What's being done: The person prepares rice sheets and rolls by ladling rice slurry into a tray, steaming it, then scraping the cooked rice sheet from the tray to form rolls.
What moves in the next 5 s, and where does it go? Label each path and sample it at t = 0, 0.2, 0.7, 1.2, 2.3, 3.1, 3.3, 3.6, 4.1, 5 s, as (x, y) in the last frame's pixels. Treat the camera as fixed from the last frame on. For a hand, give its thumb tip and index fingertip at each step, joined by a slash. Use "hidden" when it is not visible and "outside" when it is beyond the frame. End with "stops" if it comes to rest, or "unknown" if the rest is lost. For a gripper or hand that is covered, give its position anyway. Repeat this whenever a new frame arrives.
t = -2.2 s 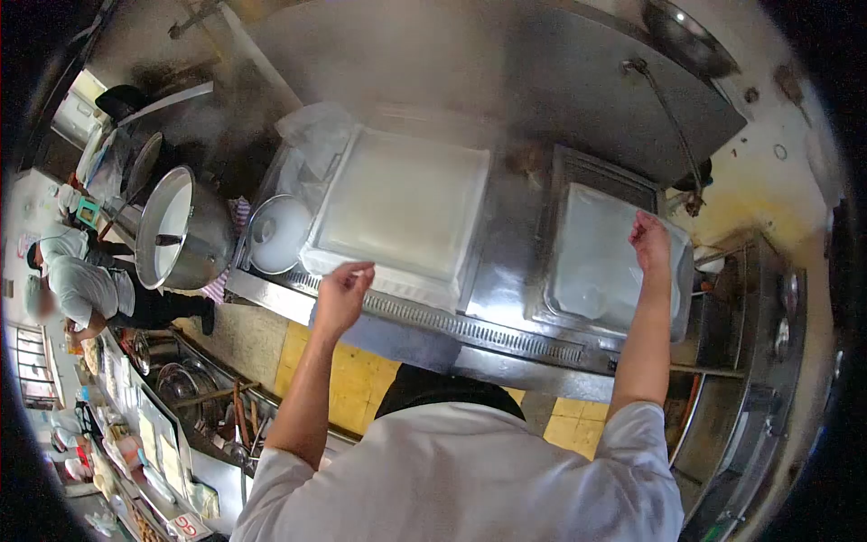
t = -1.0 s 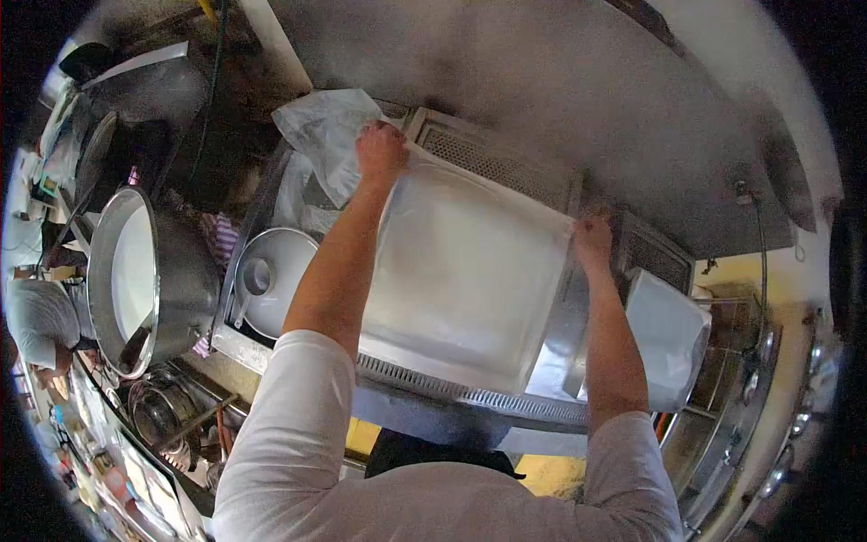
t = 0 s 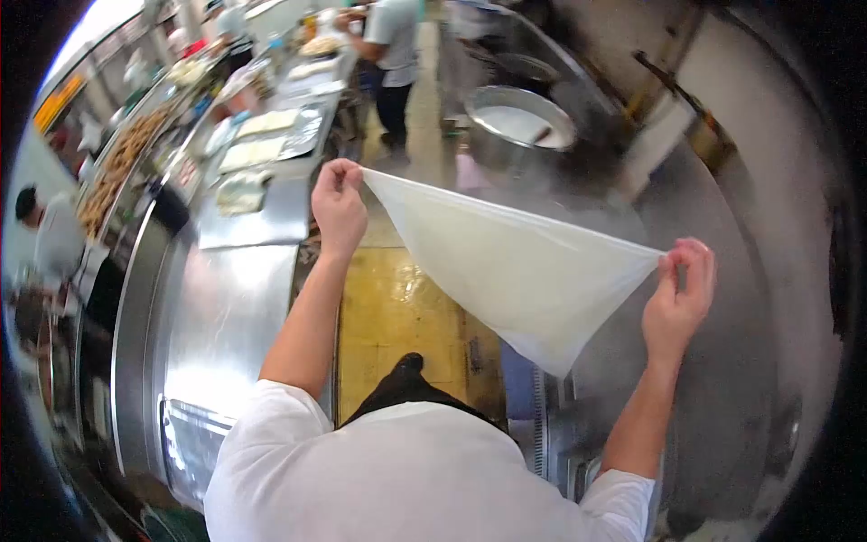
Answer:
white steaming cloth with rice sheet: (515, 264) (380, 232) (124, 279) (101, 313) (192, 328) (192, 337) (198, 337) (200, 338) (195, 335) (216, 336)
left hand: (356, 169)/(356, 171) (210, 199)/(210, 199) (61, 338)/(57, 345) (52, 362)/(52, 376) (171, 375)/(174, 379) (168, 349)/(161, 352) (175, 343)/(165, 350) (179, 351)/(170, 359) (156, 376)/(151, 382) (192, 384)/(186, 383)
right hand: (669, 257)/(674, 256) (559, 121)/(563, 122) (138, 131)/(140, 124) (97, 199)/(97, 196) (243, 257)/(241, 256) (174, 307)/(173, 299) (170, 314)/(170, 303) (184, 311)/(181, 299) (169, 279)/(169, 274) (205, 269)/(202, 270)

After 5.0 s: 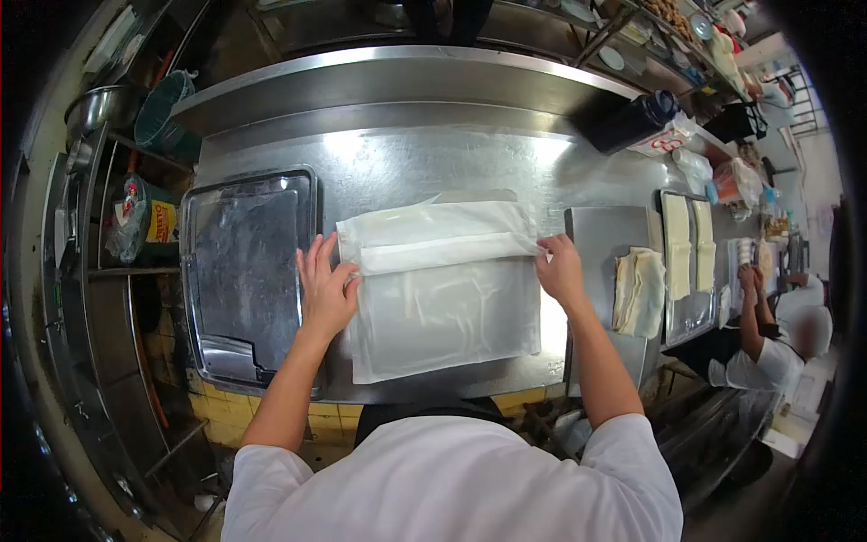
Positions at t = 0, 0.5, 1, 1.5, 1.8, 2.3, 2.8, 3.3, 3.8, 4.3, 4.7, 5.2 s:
white steaming cloth with rice sheet: (442, 282) (432, 288) (422, 285) (423, 286) (418, 294) (447, 319) (473, 358) (459, 382) stops
left hand: (354, 278)/(352, 268) (369, 277)/(364, 256) (368, 279)/(360, 249) (363, 265)/(357, 258) (357, 247)/(352, 243) (370, 385)/(365, 381) (455, 428)/(461, 413) (451, 488)/(463, 485) (393, 541)/outside outside outside outside
right hand: (544, 254)/(542, 243) (398, 213)/(394, 182) unknown

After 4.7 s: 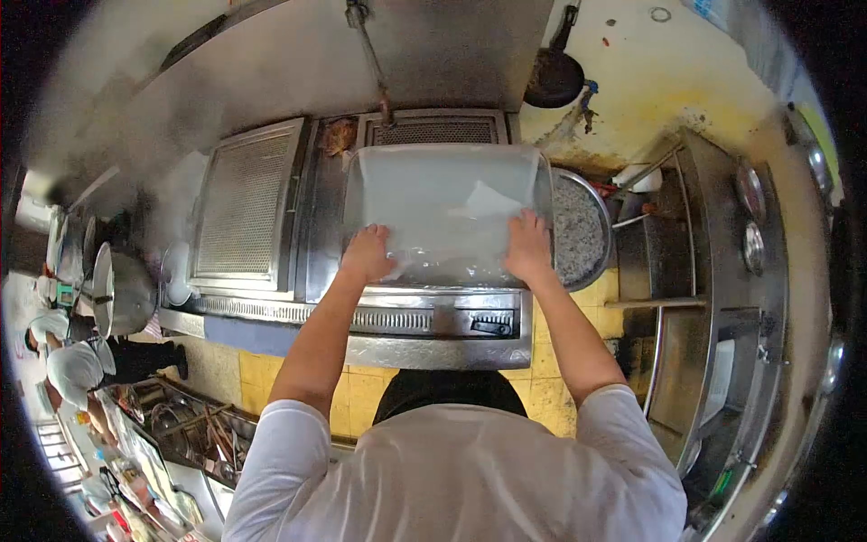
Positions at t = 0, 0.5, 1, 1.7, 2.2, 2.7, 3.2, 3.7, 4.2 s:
white steaming cloth: (447, 214) (446, 211) (442, 217) (448, 220) (441, 227) (425, 209) (200, 209) (103, 252) (87, 292)
left hand: (395, 255)/(387, 230) (378, 275)/(369, 264) (366, 270)/(363, 262) (396, 182)/(393, 177) (369, 197)/(364, 191) (277, 180)/(278, 165) (85, 209)/(90, 198) (43, 252)/(47, 247) (43, 275)/(47, 265)
right hand: (514, 244)/(516, 224) (519, 266)/(524, 260) (528, 261)/(527, 260) (516, 190)/(516, 188) (549, 189)/(547, 184) (617, 125)/(609, 123) outside (63, 156)/(84, 120) (47, 247)/(55, 224)

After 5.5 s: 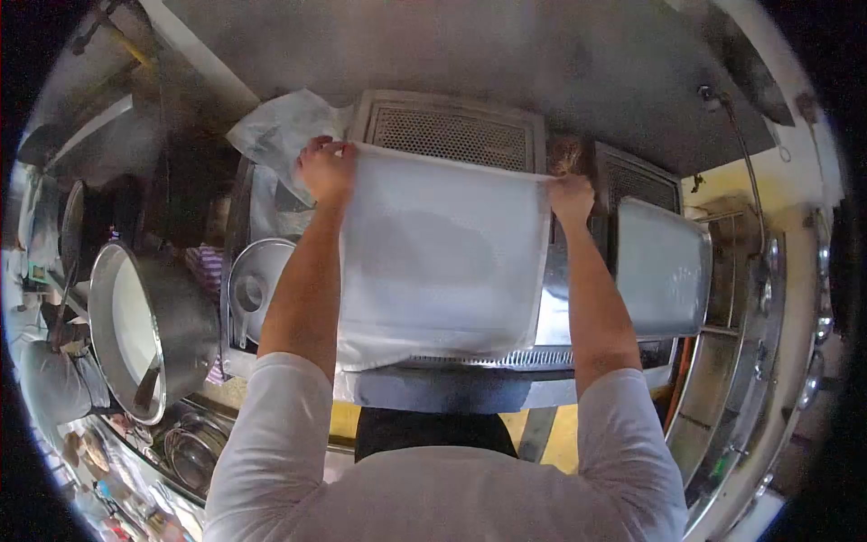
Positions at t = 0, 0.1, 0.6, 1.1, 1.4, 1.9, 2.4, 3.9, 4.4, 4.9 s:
left hand: (348, 146)/(342, 145) (350, 136)/(343, 136) (349, 125)/(339, 118) (344, 141)/(352, 122) (353, 147)/(356, 126) (340, 161)/(348, 131) (347, 325)/(354, 304) (360, 384)/(363, 373) (311, 396)/(313, 386) (316, 424)/(317, 413)
right hand: (557, 178)/(561, 180) (558, 171)/(565, 173) (532, 165)/(538, 167) (399, 148)/(404, 136) (355, 138)/(351, 138) (353, 323)/(357, 302) (504, 333)/(498, 325) (527, 256)/(553, 211) (433, 292)/(435, 277) (425, 312)/(424, 313)

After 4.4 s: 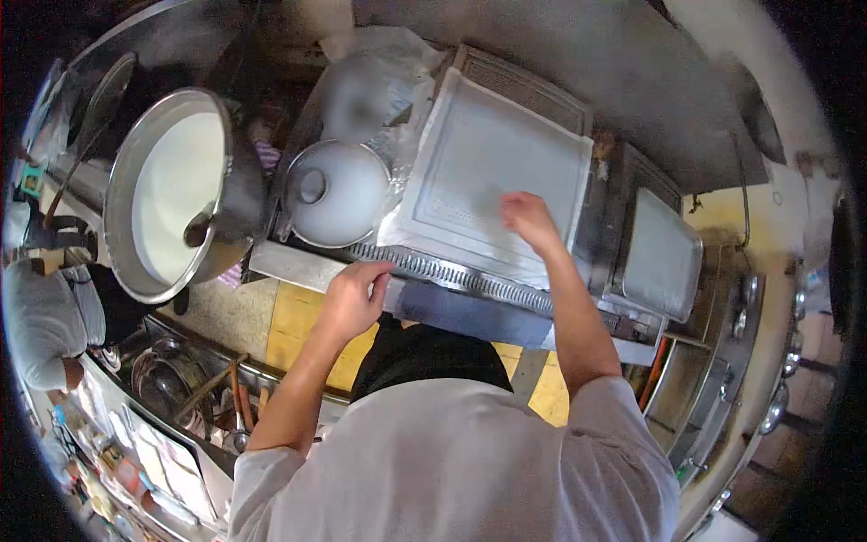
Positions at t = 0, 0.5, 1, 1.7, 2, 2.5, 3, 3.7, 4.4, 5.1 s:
long wooden-handled ladle: (201, 226) (201, 226) (201, 226) (201, 226) (201, 226) (166, 210) (171, 250) (176, 213) (201, 184) (194, 195)
left hand: (384, 277)/(388, 266) (382, 308)/(384, 297) (470, 311)/(474, 300) (322, 335)/(321, 319) (182, 340)/(172, 325) (166, 305)/(157, 297) stops
right hand: (505, 208)/(504, 199) (485, 230)/(482, 233) (627, 272)/(628, 272) (455, 229)/(465, 154) (199, 285)/(140, 273) (171, 206)/(180, 194) (171, 247)/(179, 238) (176, 209)/(190, 194) (212, 185)/(229, 167) (203, 201)/(210, 188)

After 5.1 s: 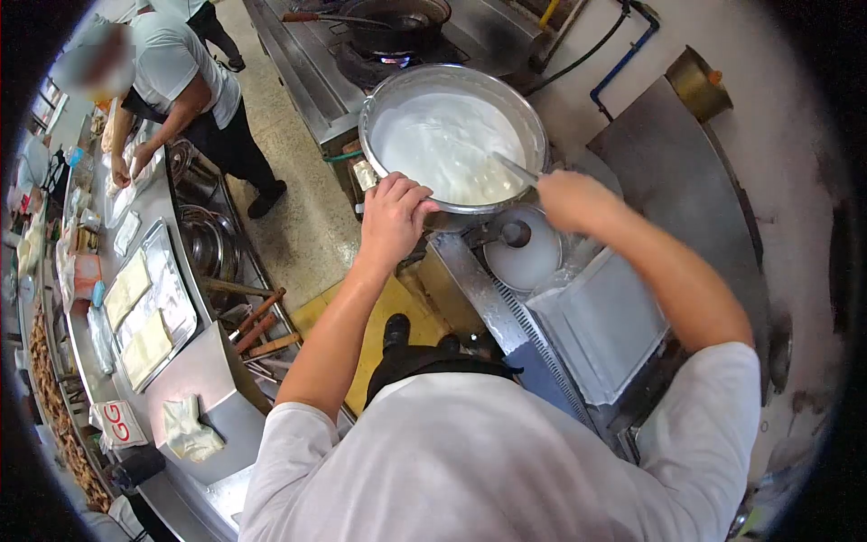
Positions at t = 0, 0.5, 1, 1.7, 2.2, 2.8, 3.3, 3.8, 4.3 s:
long wooden-handled ladle: (522, 173) (488, 185) (522, 188) (529, 186) (518, 180) (493, 194) (500, 180) (516, 176) (591, 150)
left hand: (433, 206)/(428, 194) (435, 204)/(428, 194) (434, 205)/(427, 194) (432, 206)/(427, 194) (434, 205)/(428, 194) (436, 206)/(430, 195) (431, 204)/(430, 193) (556, 251)/(577, 236) (604, 157)/(616, 167)
right hand: (550, 191)/(551, 187) (523, 216)/(522, 212) (565, 194)/(569, 202) (564, 194)/(576, 201) (545, 203)/(549, 202) (514, 207)/(529, 224) (548, 234)/(548, 254) (576, 287)/(566, 263) (520, 272)/(513, 270)

